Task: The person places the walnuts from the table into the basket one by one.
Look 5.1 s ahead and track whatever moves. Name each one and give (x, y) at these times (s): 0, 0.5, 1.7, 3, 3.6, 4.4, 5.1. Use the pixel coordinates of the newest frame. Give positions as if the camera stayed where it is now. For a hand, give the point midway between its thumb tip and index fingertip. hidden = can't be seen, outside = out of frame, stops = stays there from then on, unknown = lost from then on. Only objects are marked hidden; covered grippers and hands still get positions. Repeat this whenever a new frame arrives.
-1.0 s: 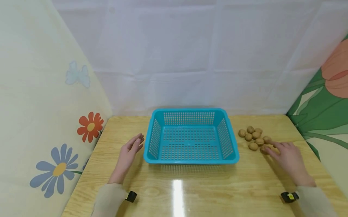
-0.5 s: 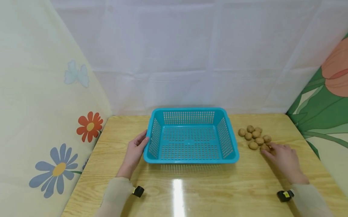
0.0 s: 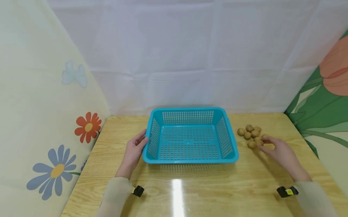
brown walnut: (259, 142) (240, 127) (171, 131) stops
right hand: (253, 143) (235, 126) (164, 131) (202, 121) (238, 125) (259, 136) (260, 135)

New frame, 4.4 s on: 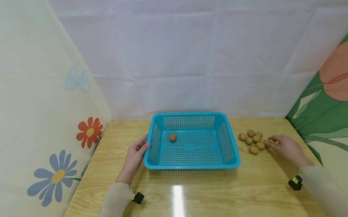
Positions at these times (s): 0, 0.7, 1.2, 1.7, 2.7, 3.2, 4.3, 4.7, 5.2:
brown walnut: (268, 143) (268, 143) (260, 134) (235, 124) (182, 132) (176, 137) stops
right hand: (260, 141) (262, 140) (253, 133) (228, 123) (175, 133) (169, 137) (203, 124) (231, 128) (253, 138)

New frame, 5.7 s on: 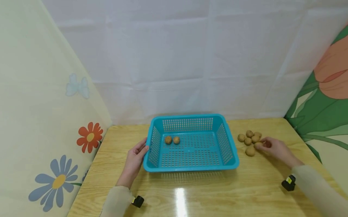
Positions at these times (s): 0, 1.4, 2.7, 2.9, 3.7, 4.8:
brown walnut: (258, 146) (245, 133) (187, 135) (187, 138) (184, 139) (184, 139)
right hand: (252, 145) (238, 132) (180, 136) (180, 138) (187, 130) (246, 134)

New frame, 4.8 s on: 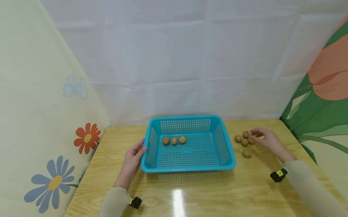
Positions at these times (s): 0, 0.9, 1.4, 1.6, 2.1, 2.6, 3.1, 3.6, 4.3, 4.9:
brown walnut: (252, 140) (252, 140) (248, 136) (244, 133) (218, 123) (192, 124) (189, 135) (186, 138) stops
right hand: (243, 134) (246, 137) (243, 135) (239, 132) (212, 123) (186, 125) (182, 134) (179, 136) (194, 126) (230, 127)

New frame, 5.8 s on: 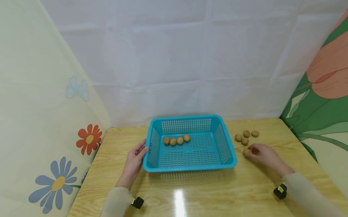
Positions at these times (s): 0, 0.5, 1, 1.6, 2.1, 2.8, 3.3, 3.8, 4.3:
brown walnut: (247, 153) (248, 148) (238, 129) (200, 125) (193, 135) (192, 138) stops
right hand: (240, 152) (240, 147) (230, 128) (194, 126) (186, 136) (186, 134) (203, 124) (235, 125) (247, 129)

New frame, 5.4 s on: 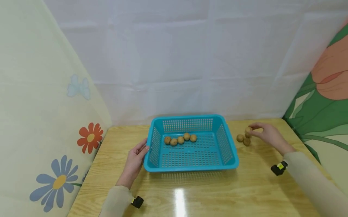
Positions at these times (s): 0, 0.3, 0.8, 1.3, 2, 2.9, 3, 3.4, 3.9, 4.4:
brown walnut: (249, 130) (238, 127) (209, 123) (181, 138) (176, 147) stops
right hand: (242, 128) (231, 125) (202, 124) (175, 139) (169, 147) (198, 129) (205, 129) (230, 128) (242, 131) (242, 132)

